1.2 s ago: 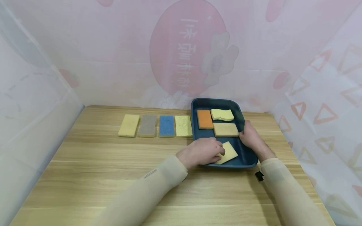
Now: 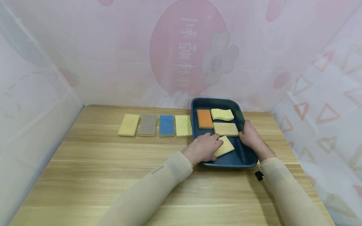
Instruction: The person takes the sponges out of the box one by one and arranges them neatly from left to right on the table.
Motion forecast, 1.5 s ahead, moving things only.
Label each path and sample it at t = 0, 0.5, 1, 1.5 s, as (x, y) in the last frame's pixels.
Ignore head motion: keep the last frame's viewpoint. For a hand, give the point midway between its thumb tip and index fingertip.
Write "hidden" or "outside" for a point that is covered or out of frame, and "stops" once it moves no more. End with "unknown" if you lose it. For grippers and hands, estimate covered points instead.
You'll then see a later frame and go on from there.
yellow rectangular sponge: (219, 147) (218, 144) (213, 142) (209, 134)
left hand: (214, 151) (212, 148) (211, 142) (205, 135)

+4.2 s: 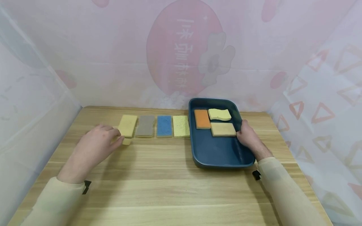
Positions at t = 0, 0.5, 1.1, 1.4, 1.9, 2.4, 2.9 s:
yellow rectangular sponge: (119, 141) (119, 144) (119, 149) stops
left hand: (117, 139) (117, 149) (118, 158) (119, 158) (122, 155) (139, 147) (157, 143)

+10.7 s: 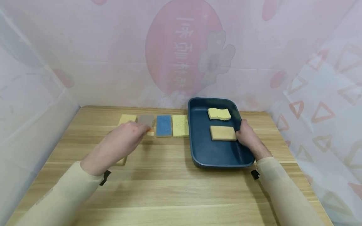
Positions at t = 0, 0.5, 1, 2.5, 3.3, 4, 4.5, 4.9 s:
orange sponge: (144, 131) (141, 138) (140, 142) (141, 149) stops
left hand: (144, 134) (139, 138) (138, 143) (140, 158) (153, 152) (179, 146) (194, 142) (202, 140)

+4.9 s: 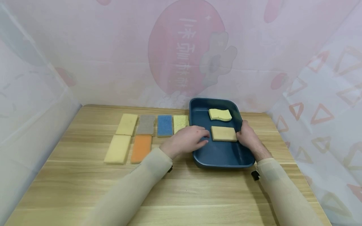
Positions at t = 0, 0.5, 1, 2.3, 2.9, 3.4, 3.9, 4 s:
tan sponge with orange underside: (224, 134) (224, 134) (224, 134) (219, 139) (221, 137) (220, 135) (219, 129) (217, 128)
left hand: (204, 140) (209, 137) (212, 137) (208, 143) (212, 139) (213, 136) (212, 129) (211, 128)

